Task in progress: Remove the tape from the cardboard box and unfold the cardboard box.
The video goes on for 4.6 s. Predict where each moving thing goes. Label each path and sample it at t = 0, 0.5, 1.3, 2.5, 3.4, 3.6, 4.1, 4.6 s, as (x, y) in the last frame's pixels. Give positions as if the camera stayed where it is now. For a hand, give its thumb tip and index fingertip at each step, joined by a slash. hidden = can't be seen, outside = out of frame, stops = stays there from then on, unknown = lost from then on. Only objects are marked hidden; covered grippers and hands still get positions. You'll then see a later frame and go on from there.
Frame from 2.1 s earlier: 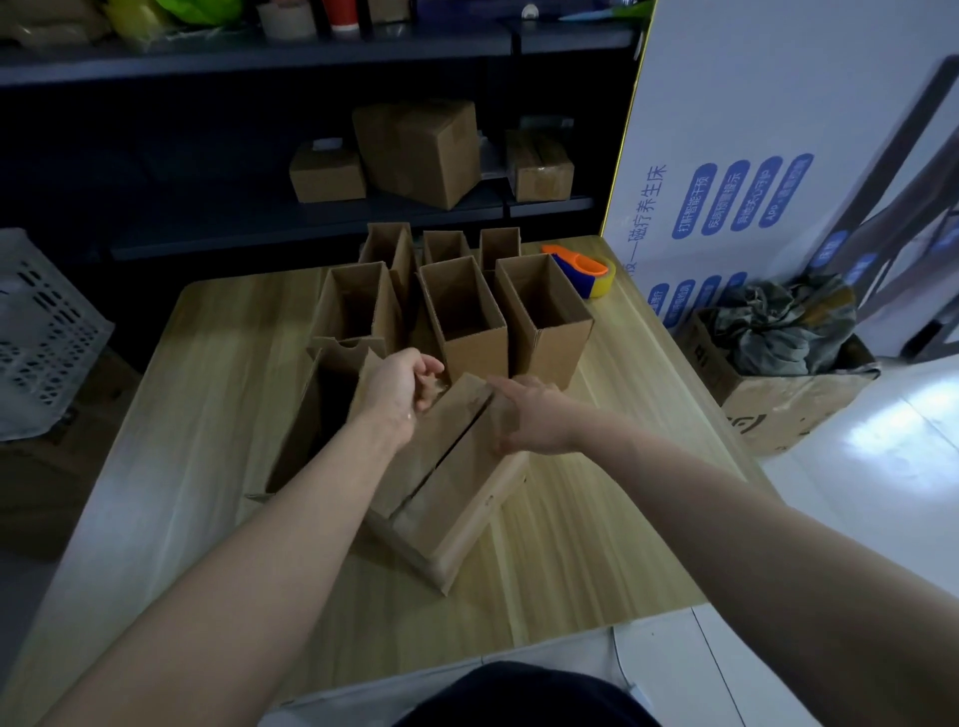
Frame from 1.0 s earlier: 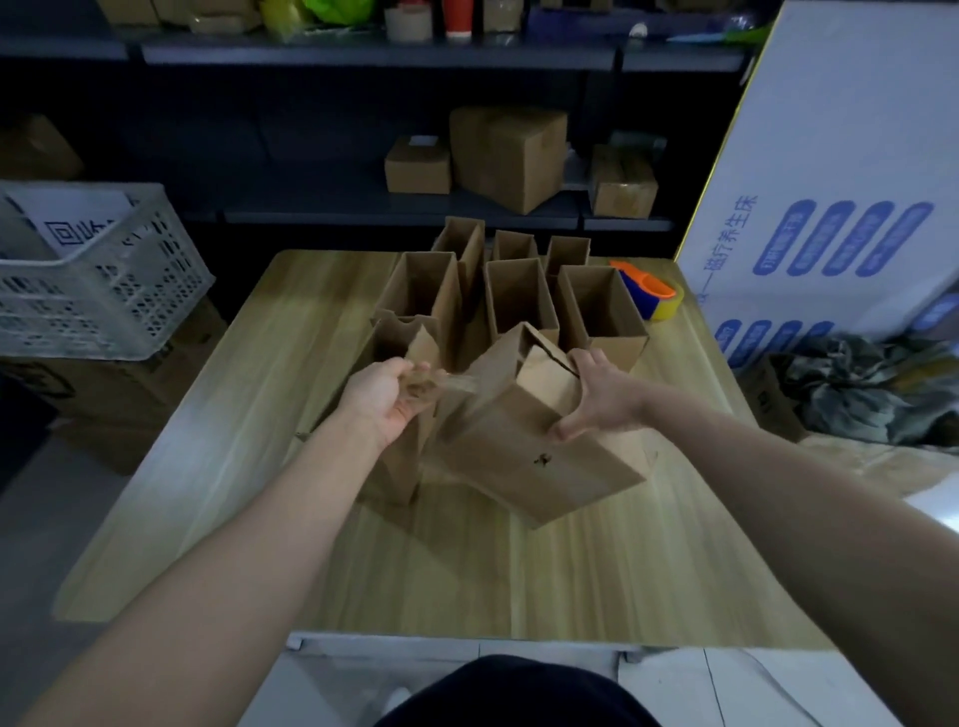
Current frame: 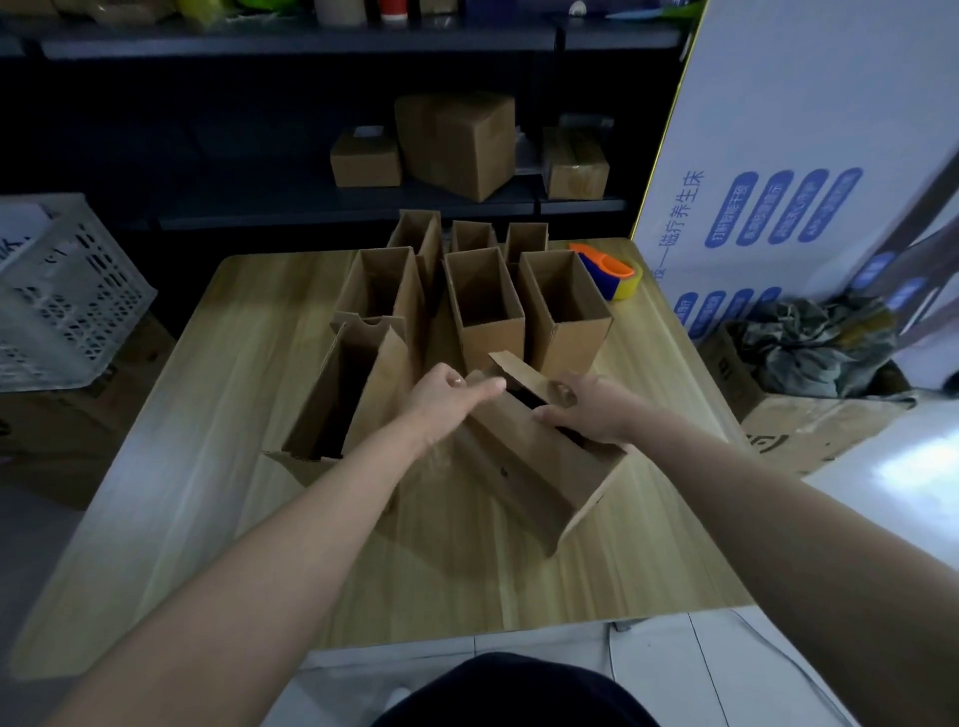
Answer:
brown cardboard box with white shipping label: (539, 450) (531, 455) (522, 434) (535, 371) (537, 409) (543, 405) (540, 413) (561, 428)
left hand: (503, 379)/(472, 378) (511, 370)/(484, 352) (459, 387)/(452, 351) (442, 348)/(449, 356) (445, 359)/(466, 364) (455, 353)/(476, 356) (437, 343)/(456, 356) (461, 396)/(431, 373)
right hand: (534, 407)/(554, 380) (549, 366)/(553, 387) (527, 360)/(535, 389) (573, 380)/(644, 341) (616, 376)/(635, 400) (629, 367)/(654, 403) (630, 390)/(636, 403) (659, 396)/(648, 400)

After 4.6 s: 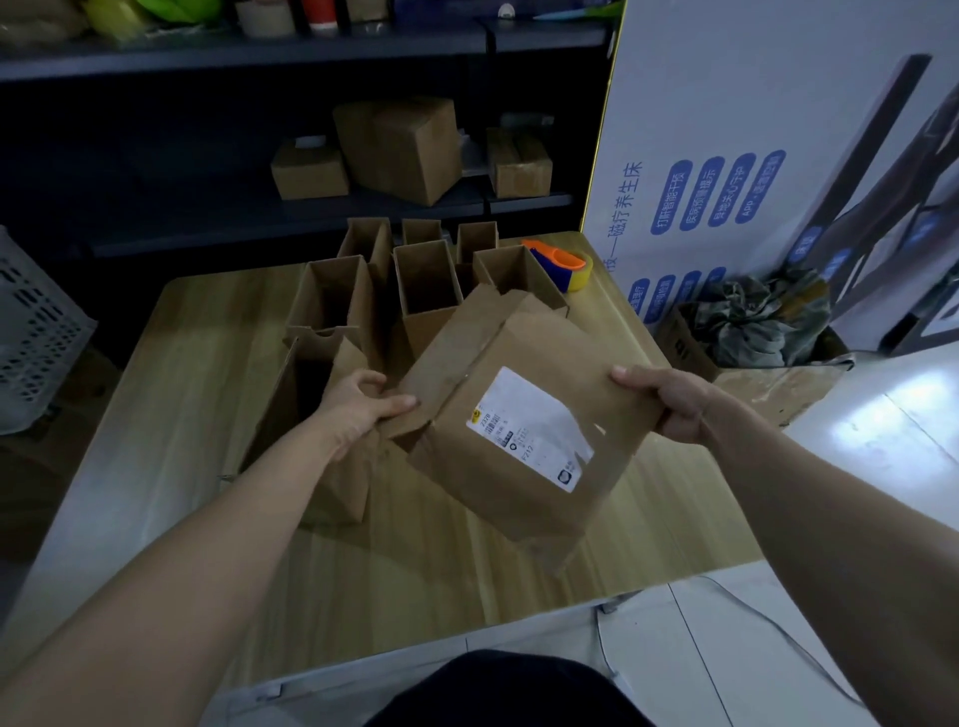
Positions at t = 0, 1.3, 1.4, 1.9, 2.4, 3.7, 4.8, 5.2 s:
brown cardboard box with white shipping label: (521, 420) (509, 514) stops
brown cardboard box with notched flap: (304, 420) (300, 439) (306, 432) (213, 395) (212, 347) (292, 468) stops
crumpled clear tape: hidden (204, 449) (174, 485) (93, 407) (67, 352) hidden hidden hidden
left hand: (420, 399)/(389, 379) (194, 351)/(201, 365) (185, 393)/(185, 401) (118, 399)/(126, 396) (102, 351)/(88, 317) (190, 475)/(197, 464) (184, 470)/(185, 482) (204, 477)/(193, 472)
right hand: (610, 379)/(602, 384) (250, 472)/(259, 439) (258, 500)/(272, 462) (192, 329)/(196, 339) (230, 272)/(244, 278) (266, 482)/(264, 382) (302, 479)/(271, 387) (304, 479)/(272, 387)

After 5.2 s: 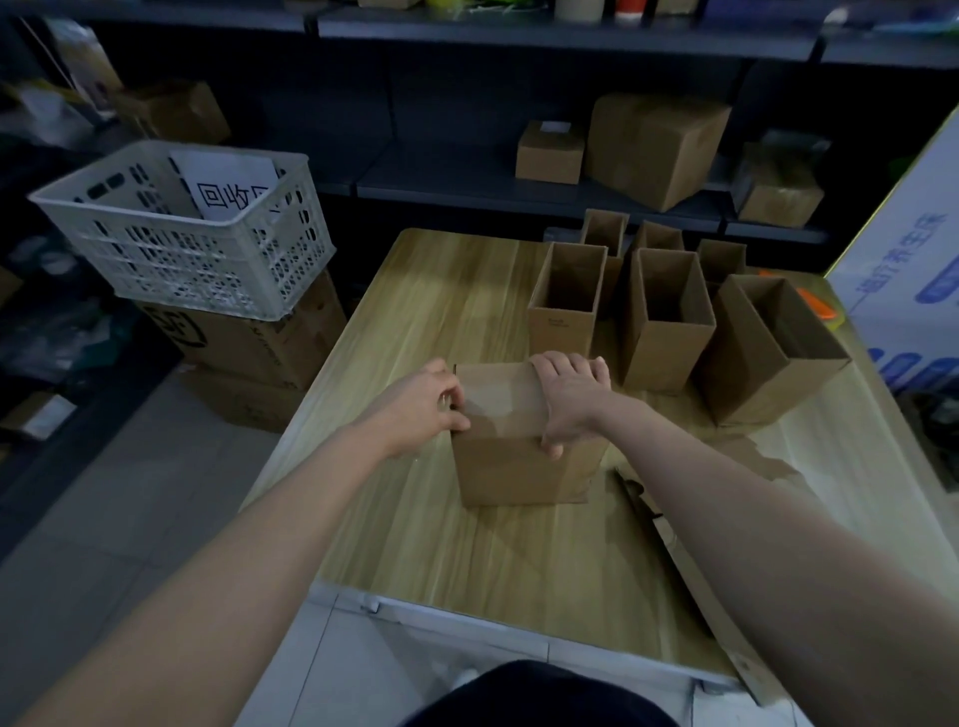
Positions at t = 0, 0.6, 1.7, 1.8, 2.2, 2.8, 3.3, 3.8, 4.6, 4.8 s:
brown cardboard box with notched flap: (520, 435) (520, 432) (517, 417) (519, 407) (537, 397) (505, 421) (494, 415) (496, 401) (482, 420) (484, 421)
crumpled clear tape: hidden (459, 395) (414, 374) (406, 372) (474, 370) (487, 388) (379, 377) (381, 419) (383, 474) (382, 474)
left hand: (473, 419)/(462, 411) (462, 397)/(460, 408) (414, 357)/(417, 355) (412, 366)/(403, 352) (468, 338)/(479, 347) (464, 384)/(474, 380) (378, 364)/(368, 349) (296, 363)/(292, 351) (392, 482)/(380, 456) (362, 440)/(371, 446)
right hand: (545, 451)/(530, 355) (544, 448)/(531, 353) (538, 438)/(541, 345) (549, 434)/(554, 334) (561, 432)/(595, 312) (518, 446)/(521, 352) (482, 436)/(489, 346) (475, 412)/(511, 335) (465, 426)/(500, 350) (465, 428)/(500, 351)

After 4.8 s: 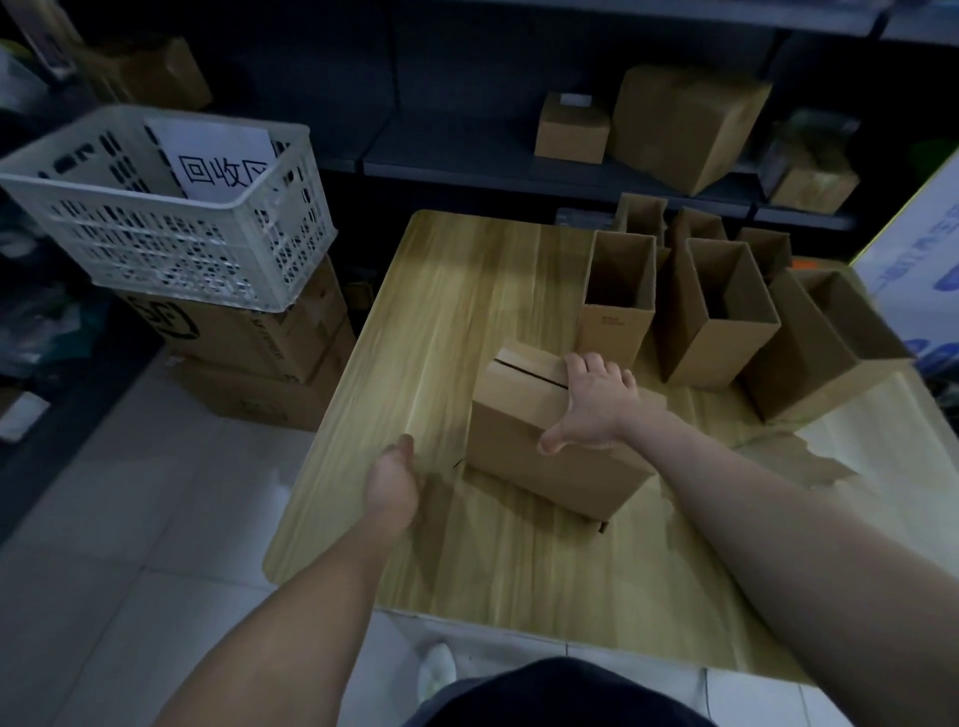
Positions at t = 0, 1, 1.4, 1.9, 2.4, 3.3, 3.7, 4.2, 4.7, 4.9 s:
brown cardboard box with notched flap: (554, 435) (548, 450) (563, 426) (577, 419) (584, 442) (580, 419) (579, 402) (574, 400) (610, 388) (610, 390)
crumpled clear tape: (436, 489) (432, 492) (422, 495) (426, 521) stops
left hand: (409, 452)/(417, 456) (429, 493)/(432, 482) (403, 460)/(414, 457) (473, 381)/(462, 389) (573, 373)/(508, 346) (539, 389)/(505, 354) (512, 335)/(506, 351) (478, 298)/(494, 297) (485, 354)/(511, 328) (501, 365)/(498, 335)
right hand: (538, 444)/(565, 356) (530, 456)/(556, 369) (538, 434)/(580, 348) (552, 418)/(601, 341) (579, 416)/(604, 372) (599, 350)/(601, 375) (599, 339)/(599, 364) (612, 313)/(632, 320) (672, 290)/(688, 316) (680, 300)/(692, 324)

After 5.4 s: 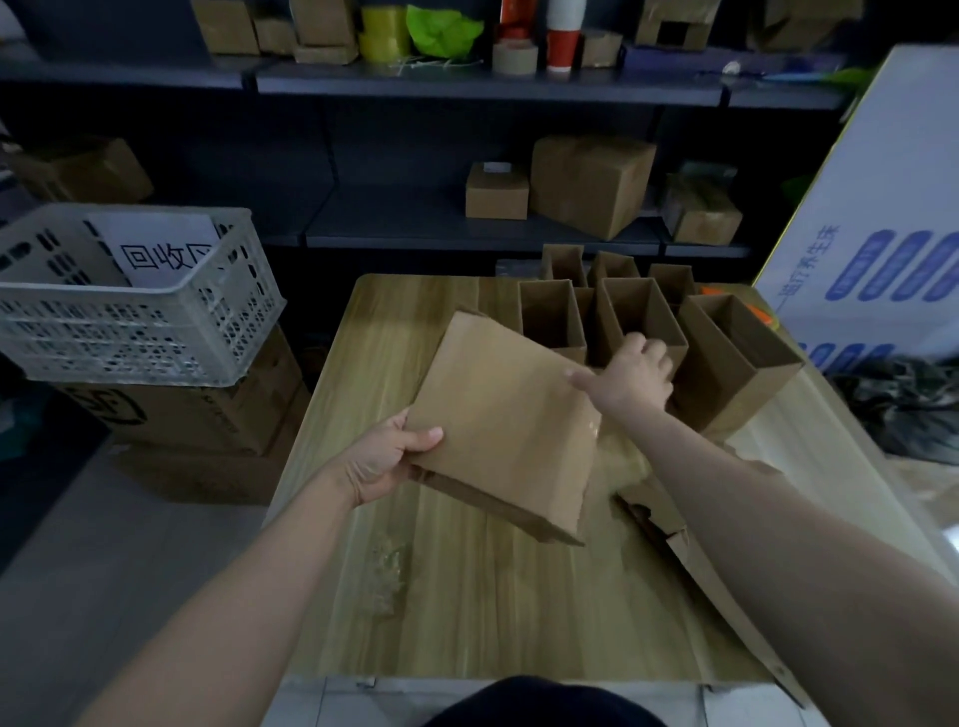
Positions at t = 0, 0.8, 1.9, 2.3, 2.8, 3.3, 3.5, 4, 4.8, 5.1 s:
brown cardboard box with white shipping label: (712, 555) (712, 555) (712, 555) (712, 555) (712, 555) (712, 555) (929, 567) (631, 544) (407, 420) (411, 433)
brown cardboard box with notched flap: (506, 424) (510, 451) (538, 435) (547, 472) (732, 538) (756, 565) (733, 565) (577, 541) (410, 418) (416, 427)
left hand: (441, 437)/(452, 416) (468, 446)/(470, 434) (487, 431)/(466, 408) (477, 419)/(453, 397) (631, 466)/(568, 429) (712, 551)/(664, 563) (696, 547)/(689, 556) (534, 504)/(509, 505) (362, 433)/(347, 434) (363, 441)/(342, 433)
right hand: (569, 369)/(635, 333) (524, 400)/(522, 372) (596, 414)/(611, 409) (634, 432)/(637, 409) (799, 491)/(810, 482) (819, 536)/(837, 543) (791, 555)/(815, 546) (638, 533)/(647, 538) (483, 415)/(492, 414) (524, 368)/(532, 328)

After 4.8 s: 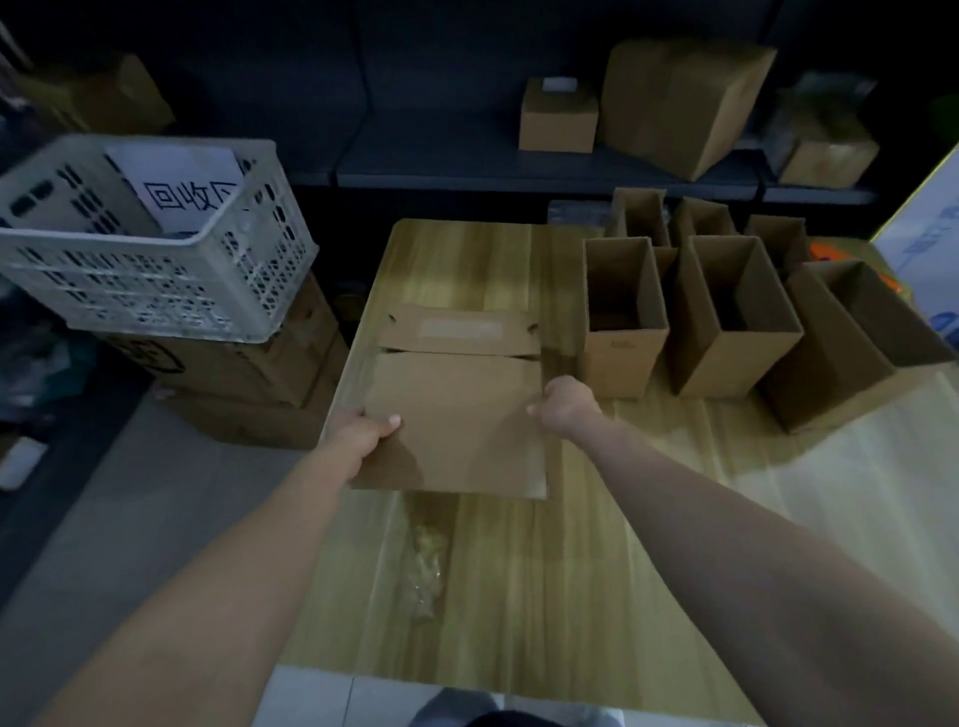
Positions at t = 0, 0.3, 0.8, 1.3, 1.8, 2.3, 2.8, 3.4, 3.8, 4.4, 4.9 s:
plain brown cardboard box: (622, 315) (623, 305) (615, 325) (723, 347) (734, 429) (695, 484) (726, 493) (718, 475) (704, 459) (721, 472) (722, 470)
strip of clear tape: hidden hidden hidden (721, 344) (720, 412) (690, 424) (737, 419) (660, 408) (624, 412) (701, 427) (590, 403)
left hand: (398, 417)/(382, 415) (399, 422)/(376, 410) (508, 363)/(485, 331) (723, 362)/(695, 280) (723, 399)/(730, 410) (680, 390)/(698, 398) (700, 383)/(714, 387) (618, 382)/(631, 371) (598, 350)/(599, 359) (680, 410)/(679, 416) (520, 385)/(507, 384)
right hand: (536, 405)/(546, 402) (589, 354)/(602, 304) (640, 270)/(647, 252) (821, 247)/(823, 234) (802, 327)/(799, 340) (781, 424)/(833, 407) (723, 493)/(736, 370) (738, 483)/(769, 374) (779, 505)/(807, 393) (744, 502)/(761, 396) (755, 505)/(753, 397)

